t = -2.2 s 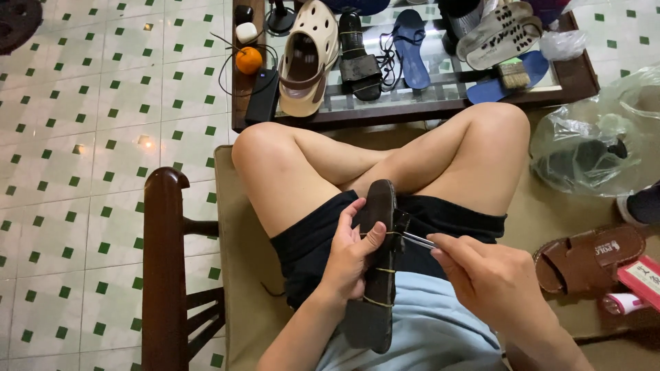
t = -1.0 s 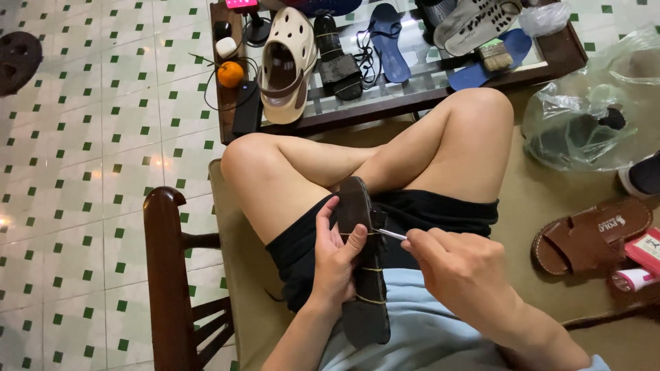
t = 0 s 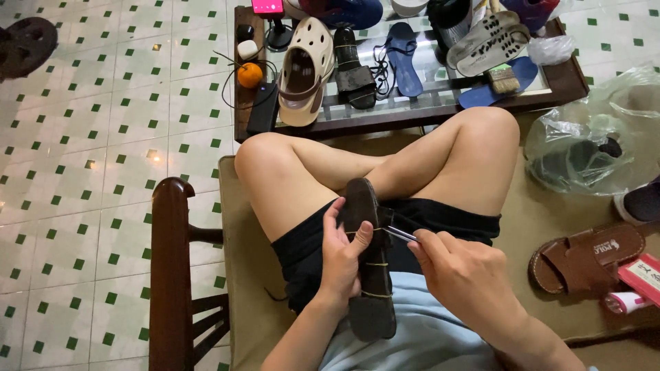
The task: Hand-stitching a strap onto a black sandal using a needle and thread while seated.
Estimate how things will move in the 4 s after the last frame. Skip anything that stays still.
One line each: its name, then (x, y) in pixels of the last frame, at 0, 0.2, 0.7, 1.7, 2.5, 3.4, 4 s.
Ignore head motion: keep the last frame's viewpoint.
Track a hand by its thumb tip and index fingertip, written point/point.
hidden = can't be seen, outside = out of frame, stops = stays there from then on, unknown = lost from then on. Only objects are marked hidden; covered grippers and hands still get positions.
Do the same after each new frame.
metal tweezers: (403, 235) (401, 235) (401, 232) (403, 232) (399, 216) (397, 233) (397, 215)
right hand: (414, 243)/(424, 246) (412, 242)/(420, 245) (414, 233)/(430, 252) (413, 243)/(428, 248) (415, 214)/(426, 232) (407, 241)/(427, 252) (410, 217)/(428, 234)

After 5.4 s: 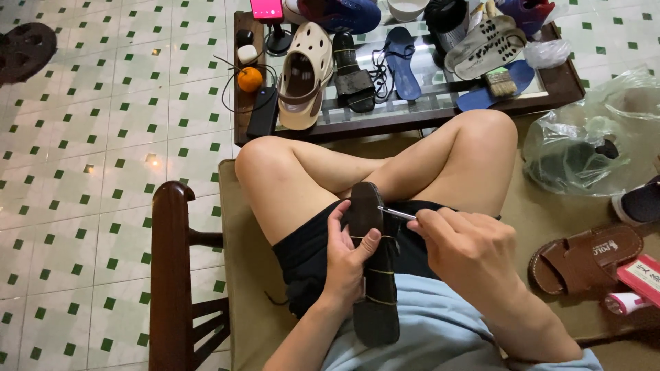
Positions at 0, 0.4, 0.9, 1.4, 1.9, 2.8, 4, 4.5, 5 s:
metal tweezers: (399, 214) (405, 234) (402, 236) (396, 235) (417, 215) (395, 235) (400, 238) (401, 239) (408, 230)
left hand: (376, 230)/(351, 204) (366, 224)/(348, 202) (366, 226)/(341, 201) (369, 229)/(338, 202) (372, 229)/(346, 203) (368, 227)/(339, 202) (363, 226)/(331, 199) (363, 232)/(329, 204) (363, 232)/(331, 204)
right hand: (416, 213)/(431, 233) (418, 245)/(435, 249) (412, 244)/(438, 259) (406, 235)/(430, 255) (433, 222)/(446, 230) (406, 243)/(426, 253) (416, 247)/(426, 251) (416, 249)/(423, 249) (424, 237)/(422, 220)

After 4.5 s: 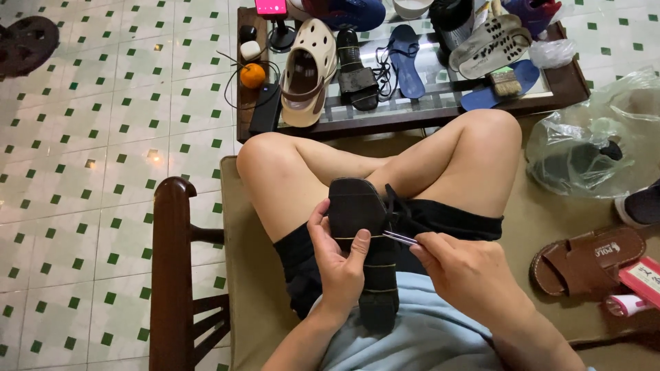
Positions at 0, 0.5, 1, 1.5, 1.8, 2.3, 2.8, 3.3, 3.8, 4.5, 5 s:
metal tweezers: (402, 238) (410, 229) (402, 228) (440, 181) (454, 194) (403, 235) (408, 210) (543, 85) (432, 206) (401, 220) (557, 66)
thin black strap: hidden hidden hidden (421, 190) hidden hidden hidden (480, 133) hidden hidden (455, 114)
left hand: (364, 231)/(331, 202) (364, 231)/(333, 202) (368, 232)/(336, 204) (373, 235)/(344, 205) (369, 232)/(340, 204) (369, 232)/(340, 203) (370, 233)/(343, 204) (371, 236)/(345, 206) (367, 231)/(340, 203) stops
right hand: (417, 248)/(424, 249) (426, 237)/(424, 220) (419, 235)/(413, 217) (451, 187)/(455, 184) (476, 203)/(470, 200) (422, 244)/(413, 223) (430, 216)/(424, 210) (539, 103)/(540, 101) (470, 212)/(445, 205) (420, 227)/(414, 216) (559, 90)/(559, 77)

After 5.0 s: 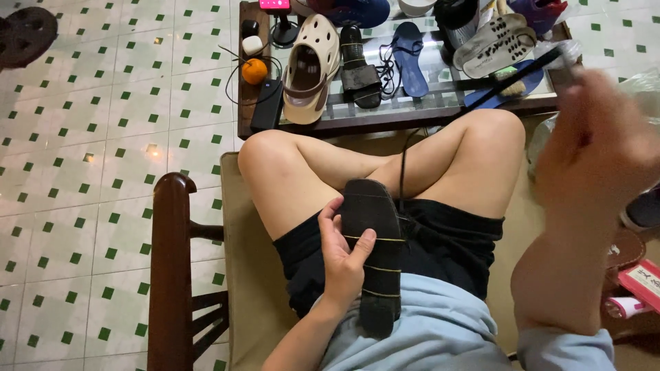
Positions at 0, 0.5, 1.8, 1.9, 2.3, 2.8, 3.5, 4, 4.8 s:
black sandal bound with rubber bands: (377, 259) (362, 254) (351, 261) (351, 261) (348, 255) (351, 256) (364, 263) (364, 264) (355, 268)
metal tweezers: (570, 64) (538, 129) (395, 224) (394, 220) (384, 233) (369, 300) (371, 324) (375, 330) (385, 346)
thin black strap: (464, 111) (492, 156) (496, 166) stops
left hand: (371, 231)/(344, 201) (354, 217)/(337, 191) (337, 220)/(327, 195) (336, 221)/(323, 196) (331, 219)/(314, 194) (336, 218)/(326, 196) (359, 227)/(363, 210) (354, 241)/(354, 208) (365, 274)/(344, 218)
right hand: (571, 89)/(571, 75) (534, 145)/(539, 135) (374, 253)/(362, 217) (373, 241)/(365, 219) (374, 236)/(372, 234) (359, 269)/(368, 259) (359, 289)/(365, 275) (361, 297)/(371, 293) (359, 314)/(367, 306)

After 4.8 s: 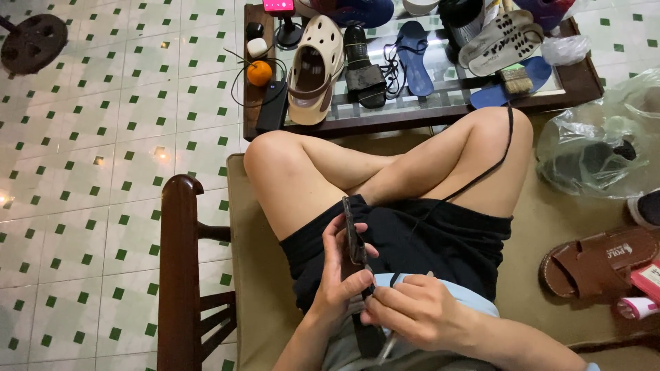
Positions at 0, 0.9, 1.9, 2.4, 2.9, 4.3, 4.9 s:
black sandal bound with rubber bands: (358, 268) (379, 274) (384, 275) (385, 277) (403, 238) (409, 235) (417, 232)
metal tweezers: (389, 345) (427, 308) (423, 271) (428, 269) (454, 227) (469, 223) (437, 250)
left hand: (368, 274)/(347, 218) (373, 294)/(383, 224) (379, 278)/(374, 286) (374, 278)/(366, 282) (357, 273)/(364, 290) (370, 236)/(375, 219) (403, 234)/(398, 245)
right hand: (362, 314)/(370, 305) (394, 276)/(387, 273) (397, 269)/(397, 272) (397, 272)/(400, 273) (417, 224)/(419, 230) (433, 215)/(431, 218) (424, 228)/(425, 226)

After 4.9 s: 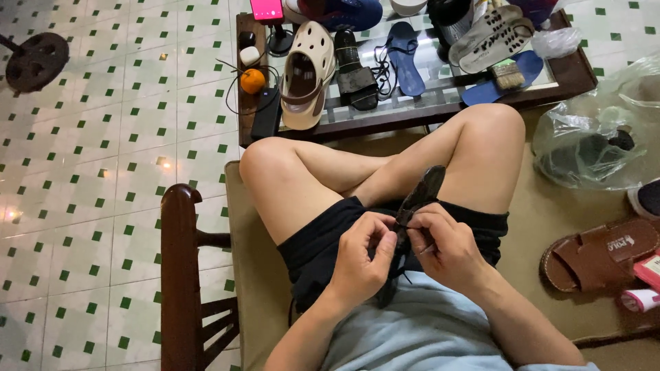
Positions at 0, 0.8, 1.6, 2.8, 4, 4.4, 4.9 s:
black sandal bound with rubber bands: (405, 233) (395, 239) (403, 247) (402, 247) (404, 239) (402, 232) (404, 228)
metal tweezers: (426, 249) (434, 236) (439, 243) hidden hidden hidden hidden
left hand: (391, 236)/(387, 246) (386, 235)/(386, 244) (387, 236)/(384, 250) (387, 239)/(390, 242) (399, 245)/(391, 267) (397, 246)/(385, 264) (399, 242)/(387, 259)
right hand: (412, 228)/(413, 226) (405, 228)/(403, 225) (418, 243)/(416, 238) (399, 229)/(410, 204) (402, 222)/(409, 229) (459, 176)/(443, 182) (510, 134)/(519, 131)

